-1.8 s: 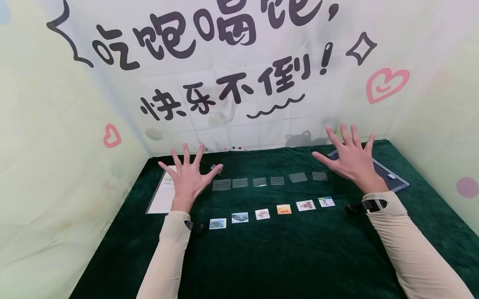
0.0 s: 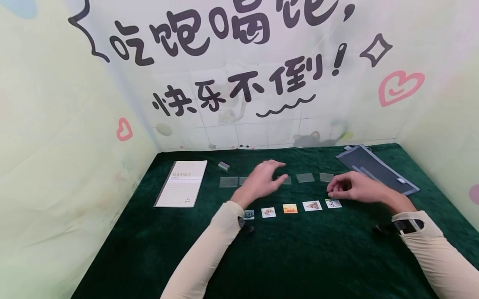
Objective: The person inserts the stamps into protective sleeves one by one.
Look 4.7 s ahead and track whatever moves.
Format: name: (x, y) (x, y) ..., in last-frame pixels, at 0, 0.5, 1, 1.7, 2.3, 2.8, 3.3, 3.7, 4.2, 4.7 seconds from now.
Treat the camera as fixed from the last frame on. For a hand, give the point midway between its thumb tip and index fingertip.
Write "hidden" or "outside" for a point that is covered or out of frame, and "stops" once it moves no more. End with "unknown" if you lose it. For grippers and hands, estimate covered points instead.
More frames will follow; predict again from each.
white stamp with green-blue edge: (333, 203) (333, 203) (333, 203) (335, 203) (321, 182) (319, 176) stops
clear plastic sleeve: (326, 177) (326, 177) (329, 176) (320, 173) (305, 177) stops
left hand: (287, 171) (323, 177) (330, 177) (326, 174) (305, 176) stops
right hand: (332, 194) (336, 203) (337, 203) (337, 201) (325, 181) stops

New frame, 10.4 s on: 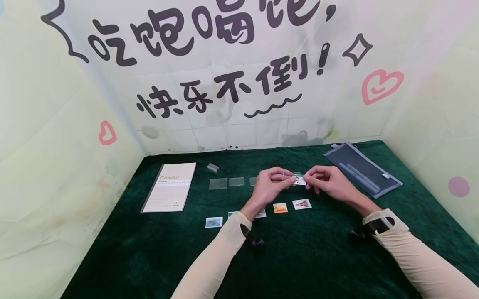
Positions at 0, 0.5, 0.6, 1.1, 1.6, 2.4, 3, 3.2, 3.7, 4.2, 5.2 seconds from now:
white stamp with green-blue edge: (299, 180) (298, 180) (297, 180) (297, 181) (297, 182) (302, 187) (319, 194) (322, 198) (323, 200) stops
clear plastic sleeve: (294, 179) (295, 179) (295, 179) (296, 180) (296, 181) (300, 186) (318, 193) (321, 198) (322, 199) stops
left hand: (295, 176) (296, 177) (296, 177) (297, 177) (298, 178) (303, 184) (314, 190) (317, 194) (317, 196) (308, 185) (297, 177)
right hand: (308, 179) (306, 180) (306, 180) (305, 182) (306, 183) (306, 180) (319, 190) (323, 194) (323, 196) (317, 194) (305, 198)

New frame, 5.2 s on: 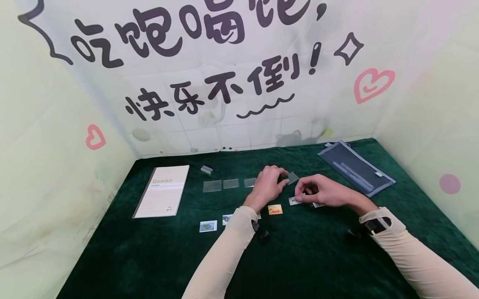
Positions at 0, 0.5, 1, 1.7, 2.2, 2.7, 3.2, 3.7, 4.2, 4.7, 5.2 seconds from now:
white stamp with red picture: (296, 200) (295, 199) (292, 191) (289, 185) (288, 186) (288, 188) (287, 187) (288, 185) (288, 185) (287, 189) (286, 191)
clear plastic sleeve: (291, 178) (291, 176) (280, 179) (273, 189) stops
left hand: (291, 178) (291, 176) (281, 175) (273, 187) stops
right hand: (299, 199) (298, 197) (296, 190) (295, 184) (295, 186) (294, 188) (293, 188) (293, 186) (293, 186) (292, 189) (292, 192)

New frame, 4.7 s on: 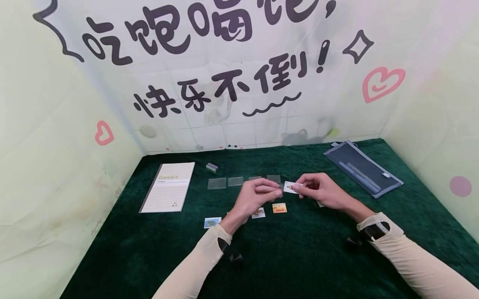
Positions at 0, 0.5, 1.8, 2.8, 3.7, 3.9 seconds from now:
white stamp with red picture: (292, 188) (291, 189) (290, 190) (288, 193) (283, 192) (282, 193)

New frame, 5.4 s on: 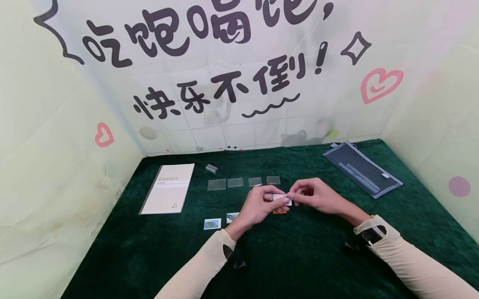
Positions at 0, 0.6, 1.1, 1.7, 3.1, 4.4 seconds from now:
white stamp with red picture: (283, 199) (293, 200) (300, 203) stops
orange stamp: (280, 210) (280, 210) (280, 210) (280, 210) (277, 205) (281, 180)
clear plastic sleeve: (282, 199) (293, 200) (300, 203) stops
left hand: (289, 198) (289, 199) (295, 200) (292, 200) (276, 179) (271, 184)
right hand: (293, 196) (297, 195) (303, 199) (302, 199) (280, 206) (286, 180)

